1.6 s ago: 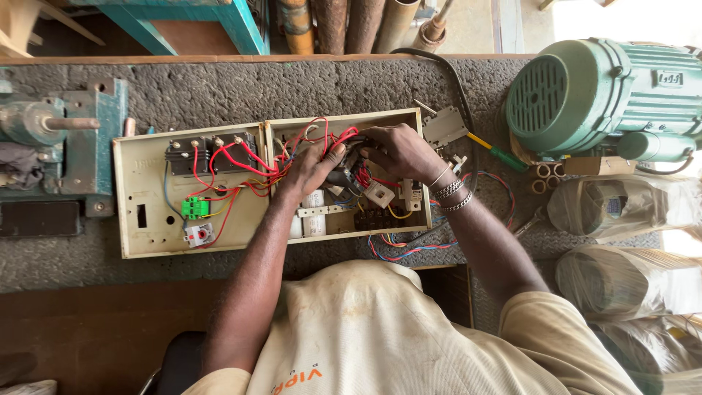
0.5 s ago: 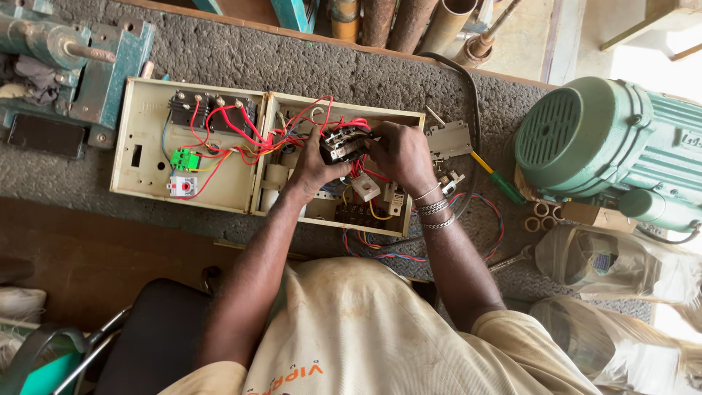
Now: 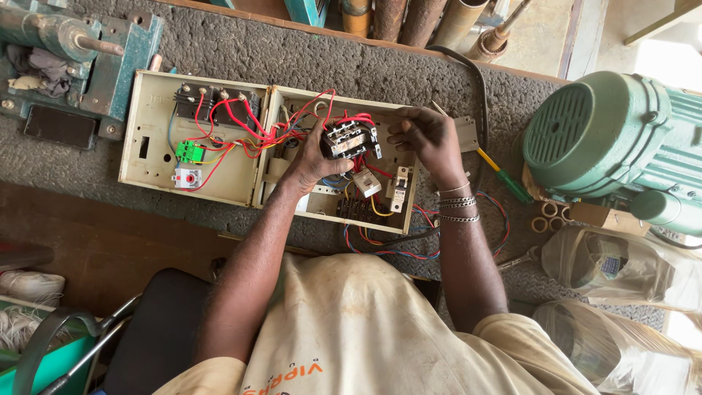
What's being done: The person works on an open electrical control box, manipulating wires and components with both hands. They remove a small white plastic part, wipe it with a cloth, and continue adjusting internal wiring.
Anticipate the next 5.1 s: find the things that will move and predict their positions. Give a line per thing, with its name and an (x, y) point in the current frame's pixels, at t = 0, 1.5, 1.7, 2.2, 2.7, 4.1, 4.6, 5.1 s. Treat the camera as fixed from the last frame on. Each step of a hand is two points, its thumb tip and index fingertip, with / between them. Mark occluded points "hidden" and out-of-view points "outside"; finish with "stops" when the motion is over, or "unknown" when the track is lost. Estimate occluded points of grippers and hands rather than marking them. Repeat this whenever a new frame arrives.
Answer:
black contactor block with red wires: (349, 140) (340, 150) (306, 12) stops
reddish square of sandpaper: hidden hidden hidden hidden hidden (73, 205) (108, 210) (253, 127)
left hand: (348, 166)/(344, 122) (375, 156)/(317, 114) (314, 174)/(259, 146) (22, 203)/(17, 218) outside/(36, 211) (72, 213)/(60, 217) (93, 215)/(79, 216) (225, 111)/(271, 104)
right hand: (404, 123)/(399, 115) (474, 169)/(475, 160) (452, 169)/(449, 161) (233, 176)/(220, 162) (56, 227)/(2, 216) (134, 170)/(117, 144) (123, 150)/(146, 191) (260, 123)/(271, 129)

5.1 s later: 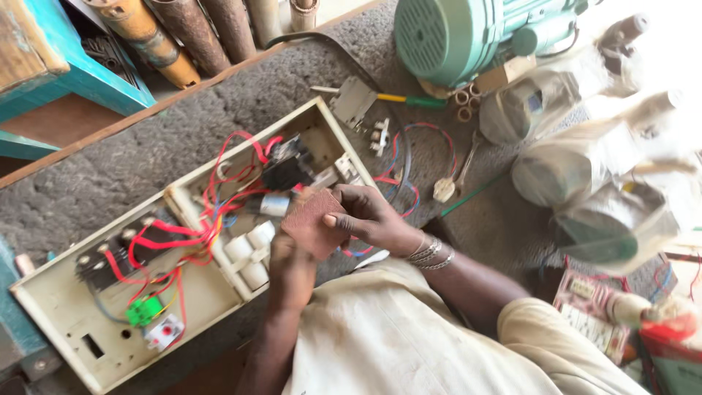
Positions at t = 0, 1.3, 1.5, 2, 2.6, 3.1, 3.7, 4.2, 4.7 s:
small white plastic pronged contact carrier: (381, 136) (419, 151) (356, 165) (338, 134) (337, 148) (336, 146) (340, 145) (346, 144) (385, 133)
reddish square of sandpaper: (315, 223) (310, 185) (310, 183) (307, 165) (309, 155) (304, 150) (309, 156) (314, 154) (303, 154)
left hand: (296, 217)/(321, 200) (286, 159)/(320, 134) (289, 155)/(321, 133) (287, 148)/(316, 122) (293, 142)/(315, 117) (292, 132)/(316, 112) (296, 136)/(323, 125) (302, 133)/(328, 124) (280, 141)/(303, 121)
right hand: (325, 219)/(323, 220) (408, 174)/(419, 136) (345, 188)/(353, 150) (318, 169)/(328, 149) (324, 161)/(335, 132) (320, 145)/(330, 135) (320, 149)/(329, 131) (323, 145)/(342, 115) (384, 122)/(371, 104)

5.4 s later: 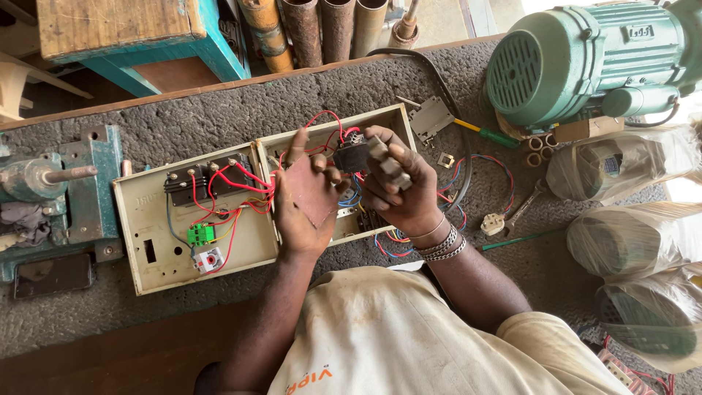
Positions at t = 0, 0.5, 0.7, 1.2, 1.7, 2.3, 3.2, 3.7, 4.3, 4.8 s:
small white plastic pronged contact carrier: (388, 163) (341, 171) (346, 160) (334, 199) (334, 195) (333, 206) (338, 170) (332, 171) (329, 184) (332, 162)
reddish square of sandpaper: (309, 190) (325, 173) (328, 171) (314, 180) (315, 183) (320, 184) (318, 185) (312, 182) (306, 178) (308, 169)
left hand: (275, 177)/(305, 132) (301, 151)/(331, 118) (298, 153)/(320, 119) (281, 154)/(324, 120) (282, 159)/(328, 124) (300, 162)/(328, 133) (295, 162)/(326, 132) (293, 160)/(314, 123) (290, 161)/(305, 111) (288, 153)/(315, 113)
right hand: (397, 147)/(372, 134) (341, 177)/(342, 145) (335, 177)/(337, 147) (336, 230)/(331, 159) (330, 227)/(337, 160) (332, 218)/(344, 176) (328, 210)/(347, 178) (322, 204)/(339, 172) (322, 209)/(340, 182) (328, 204)/(343, 177)

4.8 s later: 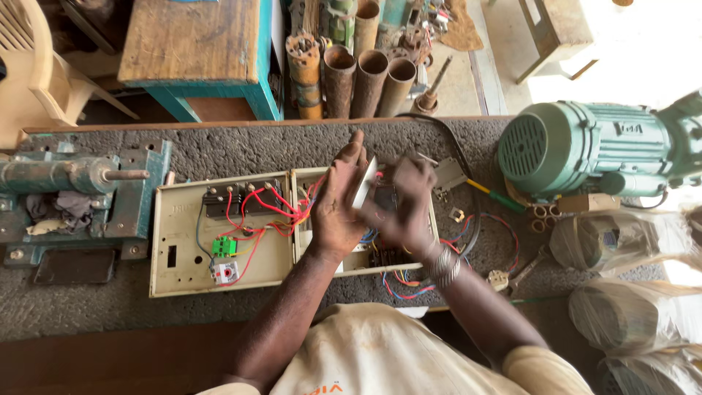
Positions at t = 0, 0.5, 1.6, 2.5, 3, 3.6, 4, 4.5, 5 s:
small white plastic pronged contact carrier: (364, 183) (368, 172) (359, 199) (352, 207) (356, 203) (376, 197) (421, 188) (426, 195) (386, 207)
reddish square of sandpaper: (343, 187) (346, 182) (347, 184) (339, 195) (340, 204) (351, 202) (339, 200) (338, 204) (347, 200)
left hand: (330, 169)/(356, 142) (318, 162)/(354, 136) (317, 168)/(358, 138) (321, 160)/(367, 154) (335, 160)/(376, 167) (366, 227)/(346, 155) (323, 205)/(328, 163) (355, 231)/(311, 160) (343, 205)/(337, 163)
right hand: (355, 220)/(372, 197) (358, 217)/(374, 189) (354, 217)/(372, 197) (350, 228)/(363, 203) (360, 237)/(361, 196) (380, 225)/(381, 173) (457, 204)/(416, 171) (457, 186)/(423, 182) (407, 187)/(375, 204)

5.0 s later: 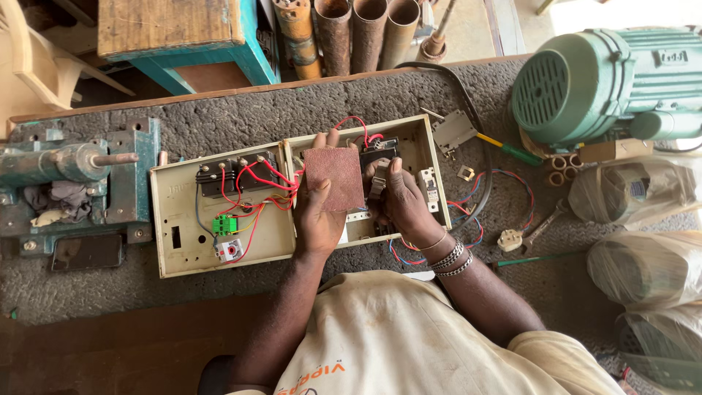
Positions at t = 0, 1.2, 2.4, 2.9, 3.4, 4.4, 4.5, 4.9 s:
small white plastic pronged contact carrier: (378, 182) (356, 161) (342, 183) (347, 169) (354, 164) (359, 129) (358, 115) (348, 143)
reddish square of sandpaper: (333, 179) (335, 168) (321, 158) (334, 171) (338, 165) (341, 137) (332, 122) (330, 131)
left hand: (327, 186)/(320, 138) (309, 171)/(322, 129) (296, 163)/(356, 134) (309, 170)/(361, 148) (311, 164)/(366, 137) (338, 151)/(368, 120) (356, 148)/(364, 118) (326, 144)/(316, 100)
right hand: (399, 159)/(368, 179) (353, 187)/(353, 144) (340, 187)/(336, 145) (347, 184)/(345, 142) (349, 185)/(346, 144) (358, 139)/(360, 93) (362, 134)/(362, 88) (348, 162)/(351, 115)

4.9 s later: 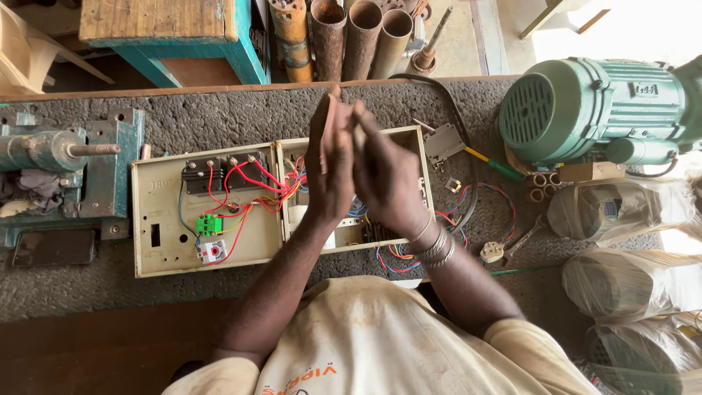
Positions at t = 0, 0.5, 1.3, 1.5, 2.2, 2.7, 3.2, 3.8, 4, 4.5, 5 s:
small white plastic pronged contact carrier: (359, 138) (350, 152) (350, 164) (341, 181) (353, 147) (361, 145) (361, 143) (401, 145) (401, 161) (389, 169) (359, 166)
reddish square of sandpaper: (341, 126) (334, 156) (333, 160) (325, 146) (340, 155) (348, 158) (347, 153) (306, 178) (300, 180) (306, 180) (306, 185)
left hand: (337, 138)/(328, 94) (309, 155)/(344, 126) (309, 152)/(347, 131) (303, 145)/(350, 127) (311, 151)/(351, 128) (319, 152)/(360, 128) (312, 148)/(354, 125) (278, 186)/(294, 136) (276, 186)/(276, 136) (279, 181)/(285, 135) (290, 183)/(296, 128)
right hand: (357, 158)/(364, 110) (342, 169)/(348, 130) (340, 172)/(347, 134) (337, 177)/(345, 129) (341, 175)/(349, 136) (349, 177)/(360, 138) (344, 170)/(347, 143) (418, 160)/(380, 129) (416, 167)/(376, 137) (409, 173)/(365, 156) (362, 180)/(355, 172)

